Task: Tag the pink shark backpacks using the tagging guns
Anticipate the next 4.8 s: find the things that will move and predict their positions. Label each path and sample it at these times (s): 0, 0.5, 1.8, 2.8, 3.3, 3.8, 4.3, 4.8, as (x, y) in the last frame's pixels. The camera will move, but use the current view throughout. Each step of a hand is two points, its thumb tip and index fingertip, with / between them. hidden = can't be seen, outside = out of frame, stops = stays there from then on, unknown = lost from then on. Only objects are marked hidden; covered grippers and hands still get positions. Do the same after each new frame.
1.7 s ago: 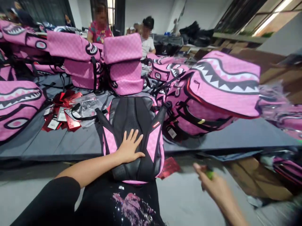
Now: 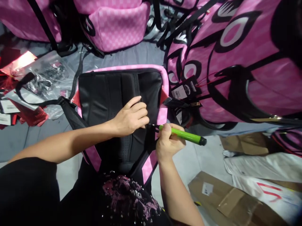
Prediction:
green pen-shaped tagging tool: (184, 135) (179, 131) (181, 130) (161, 150) (147, 164) (152, 162) (177, 147) (156, 137)
pink shark backpack: (122, 119) (122, 116) (122, 113) (138, 141) (129, 183) (140, 160) (136, 155) (135, 151)
left hand: (149, 125)/(144, 121) (149, 123)/(143, 121) (146, 120)/(143, 122) (149, 120)/(143, 102) (128, 138)/(131, 132) (133, 126)/(164, 98) (137, 118)/(153, 93) (137, 113)/(150, 94)
right hand: (166, 124)/(164, 127) (158, 123)/(159, 125) (159, 122)/(160, 125) unknown

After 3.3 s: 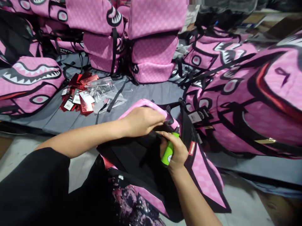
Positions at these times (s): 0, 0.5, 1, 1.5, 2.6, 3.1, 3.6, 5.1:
green pen-shaped tagging tool: (169, 151) (172, 155) (193, 145) (176, 137) (171, 144) (167, 140) (167, 139) (170, 139)
pink shark backpack: (153, 160) (159, 156) (156, 152) (155, 149) (151, 150) (150, 151) (149, 148) (153, 150)
left hand: (160, 126)/(160, 126) (155, 131)/(185, 113) (160, 126)/(176, 110) (160, 122)/(173, 111) (166, 128)/(171, 116) (157, 123)/(166, 115) (158, 125)/(166, 116) (159, 127)/(167, 113)
right hand: (161, 137)/(163, 132) (164, 148)/(163, 142) (179, 138)/(185, 127) (169, 137)/(165, 132) (162, 139)/(163, 136) (162, 137)/(162, 136) (161, 135)/(161, 134) (161, 134)/(161, 132)

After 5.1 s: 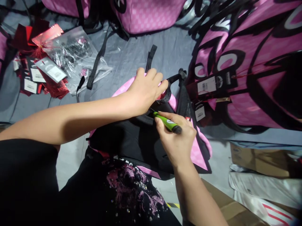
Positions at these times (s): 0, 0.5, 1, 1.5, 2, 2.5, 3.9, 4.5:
green pen-shaped tagging tool: (168, 123) (162, 123) (160, 122) (139, 114) (137, 112) (140, 113) (149, 24) (145, 60)
pink shark backpack: (146, 135) (149, 141) (150, 142) (144, 139) (143, 137) (143, 137) (125, 130) (117, 112)
clear plastic bag of small parts: (75, 55) (75, 55) (75, 55) (75, 55) (75, 55) (75, 55) (75, 55) (112, 66)
left hand: (154, 106)/(167, 84) (133, 106)/(158, 72) (123, 101)/(150, 69) (118, 100)/(141, 72) (119, 99)/(141, 72) (119, 99)/(142, 72) (119, 111)/(138, 75) (96, 100)/(118, 79)
right hand: (156, 117)/(156, 114) (154, 118)/(155, 116) (151, 120)/(152, 114) (131, 114)/(129, 107) (129, 112)/(128, 107) (131, 113)/(128, 107) (126, 45)/(122, 45) (141, 62)/(142, 65)

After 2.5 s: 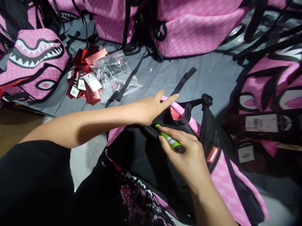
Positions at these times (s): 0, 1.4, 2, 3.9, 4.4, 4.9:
green pen-shaped tagging tool: (170, 139) (195, 54) (178, 81) hidden hidden (183, 147)
pink shark backpack: (168, 164) (149, 151) (144, 131) (150, 157) (148, 162) (143, 167)
clear plastic bag of small parts: (116, 74) (116, 74) (143, 83) (161, 72) (157, 76) (154, 79)
left hand: (147, 117)/(177, 96) (145, 129)/(175, 101) (126, 114)/(150, 99) (128, 117)/(152, 96) stops
right hand: (159, 136)/(156, 128) (165, 70)/(160, 68) (174, 83)/(174, 85) (168, 95)/(169, 93) (181, 91)/(180, 92) (170, 135)/(160, 132)

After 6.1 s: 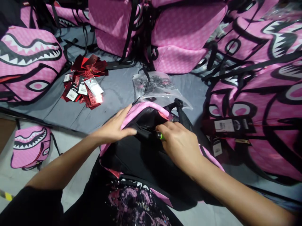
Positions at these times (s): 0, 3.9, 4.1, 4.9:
green pen-shaped tagging tool: (160, 136) (206, 220) (175, 199) hidden
pink shark backpack: (285, 126) (144, 161) (144, 152) (158, 116)
left hand: (136, 128)/(134, 104) (114, 128)/(89, 103) (115, 128)/(96, 112) (184, 131)/(182, 126)
right hand: (164, 135)/(155, 132) (218, 202)/(217, 196) (191, 201)/(165, 166) unknown

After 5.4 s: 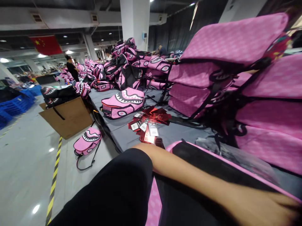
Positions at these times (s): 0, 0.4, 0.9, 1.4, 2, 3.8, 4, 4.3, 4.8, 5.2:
pink shark backpack: (218, 223) outside (197, 207) (199, 205) (198, 207) hidden outside outside outside outside

